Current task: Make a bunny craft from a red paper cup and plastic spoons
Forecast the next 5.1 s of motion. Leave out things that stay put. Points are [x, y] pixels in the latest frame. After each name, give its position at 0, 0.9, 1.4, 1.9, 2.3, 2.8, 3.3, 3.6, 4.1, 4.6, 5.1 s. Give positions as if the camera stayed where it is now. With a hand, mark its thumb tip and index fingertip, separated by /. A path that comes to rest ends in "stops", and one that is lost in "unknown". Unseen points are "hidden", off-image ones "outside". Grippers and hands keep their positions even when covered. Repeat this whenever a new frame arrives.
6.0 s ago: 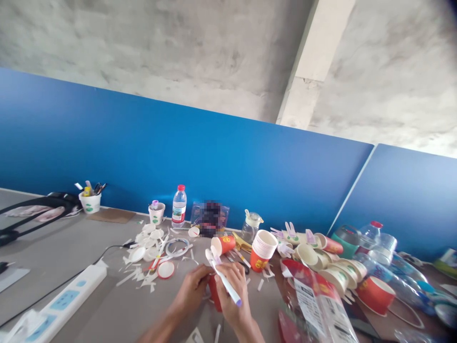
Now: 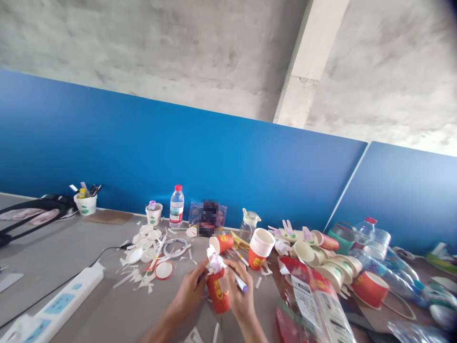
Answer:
red paper cup bunny with ears: [218, 289] [218, 289] [219, 289] [220, 290] [219, 292] [218, 289] [216, 293] [213, 299] stops
left hand: [210, 275]/[213, 259] [209, 275]/[215, 260] [209, 276]/[215, 260] [209, 276]/[214, 260] [210, 276]/[217, 263] [210, 274]/[215, 281] [215, 274]/[220, 264] [216, 275]/[221, 274] [217, 277]/[222, 268] [216, 276]/[221, 264] [214, 273]/[220, 261]

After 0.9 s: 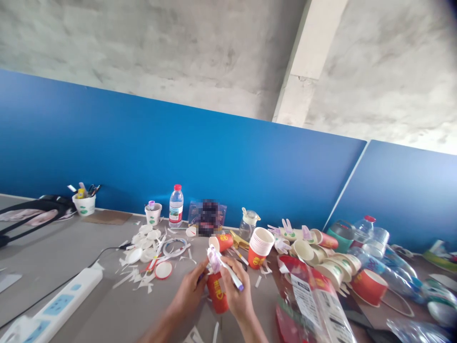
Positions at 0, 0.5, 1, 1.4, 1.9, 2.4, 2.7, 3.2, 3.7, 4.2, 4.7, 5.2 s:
red paper cup bunny with ears: [218, 289] [218, 289] [219, 289] [218, 292] [218, 289] [216, 293] [213, 298] [213, 301] [214, 302] [214, 299] [214, 295] [217, 294]
left hand: [209, 275]/[214, 259] [209, 275]/[214, 259] [209, 275]/[214, 259] [210, 276]/[216, 263] [210, 274]/[215, 280] [215, 274]/[220, 264] [216, 274]/[221, 273] [217, 276]/[221, 267] [215, 276]/[220, 264] [213, 273]/[219, 260] [211, 271]/[221, 263] [212, 274]/[223, 269]
right hand: [224, 267]/[220, 262] [226, 267]/[221, 268] [230, 266]/[223, 269] [227, 267]/[221, 268] [226, 269]/[221, 269] [225, 271]/[219, 272] [225, 271]/[219, 273] [224, 271]/[219, 273] [222, 271]/[217, 270] [226, 269]/[221, 265] [223, 270]/[217, 258] [223, 270]/[218, 258]

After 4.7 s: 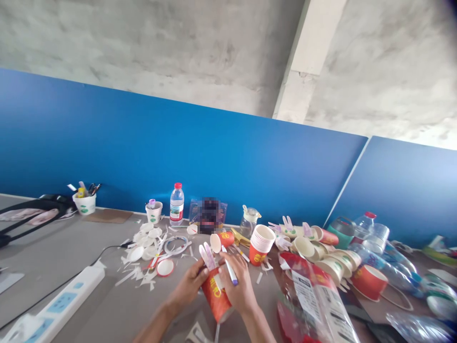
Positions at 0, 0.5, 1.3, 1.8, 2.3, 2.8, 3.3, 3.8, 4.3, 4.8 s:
red paper cup bunny with ears: [216, 292] [219, 291] [215, 292] [215, 290] [215, 291] [215, 290] [214, 278] [215, 255] [220, 254] [220, 258]
white and purple marker: [231, 272] [232, 271] [225, 276] [225, 275] [227, 276] [226, 275] [239, 262] [234, 263] [238, 262] [240, 259]
left hand: [213, 269]/[222, 260] [213, 271]/[225, 266] [212, 272]/[218, 267] [213, 272]/[218, 264] [217, 274]/[222, 267] [216, 271]/[219, 265] [210, 260]/[210, 262] [208, 259]/[209, 253] [209, 261]/[212, 255] [208, 262]/[211, 260]
right hand: [224, 267]/[218, 255] [225, 267]/[220, 255] [220, 271]/[214, 259] [222, 269]/[214, 257] [224, 269]/[215, 263] [224, 268]/[216, 262] [234, 257]/[235, 244] [222, 262]/[229, 247] [227, 262]/[235, 245] [230, 260]/[235, 243]

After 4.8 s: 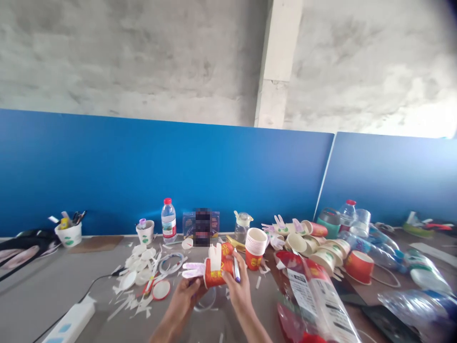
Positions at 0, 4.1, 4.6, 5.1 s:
red paper cup bunny with ears: [216, 270] hidden hidden [209, 276]
white and purple marker: [236, 268] [230, 281] [226, 286] [232, 280]
right hand: [227, 271]/[231, 252] [222, 272]/[217, 279] [219, 274]/[213, 281] [223, 269]/[217, 276]

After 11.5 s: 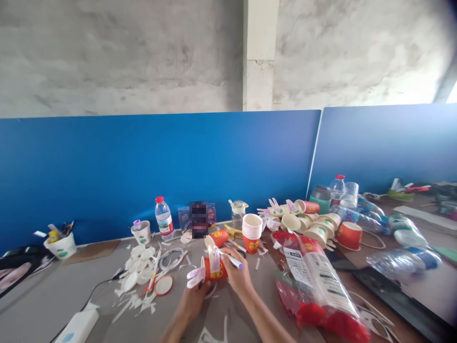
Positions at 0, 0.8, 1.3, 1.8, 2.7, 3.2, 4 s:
right hand: [223, 253]/[218, 255] [219, 260]/[213, 263] [221, 259]/[218, 269] [221, 259]/[216, 267] [220, 259]/[215, 266] [221, 258]/[216, 263] [221, 257]/[216, 261]

